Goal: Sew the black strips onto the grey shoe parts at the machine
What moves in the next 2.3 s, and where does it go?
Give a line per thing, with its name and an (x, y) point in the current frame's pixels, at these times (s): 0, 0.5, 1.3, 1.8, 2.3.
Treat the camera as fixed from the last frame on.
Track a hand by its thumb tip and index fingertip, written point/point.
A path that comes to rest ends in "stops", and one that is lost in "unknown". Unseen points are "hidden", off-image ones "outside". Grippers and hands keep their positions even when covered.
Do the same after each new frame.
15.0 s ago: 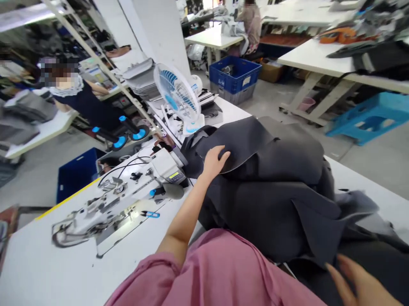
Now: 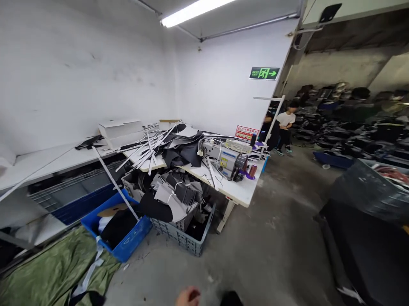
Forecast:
bundle of black and white strips: hidden (239, 130) (228, 133) (215, 126) (215, 127)
bundle of black and white strips: hidden hidden hidden (230, 136) (230, 144)

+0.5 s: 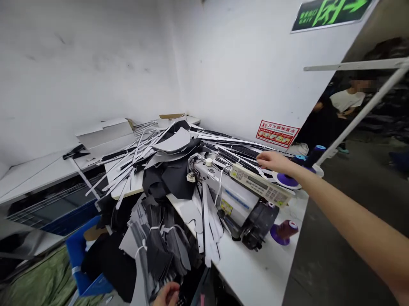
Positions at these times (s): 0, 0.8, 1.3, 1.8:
bundle of black and white strips: (256, 159) (238, 148) (207, 142) (207, 145)
bundle of black and white strips: hidden hidden (240, 155) (240, 168)
right hand: (257, 164)/(257, 165) (241, 151)/(243, 152) (236, 153)/(240, 155) (241, 171)/(242, 171)

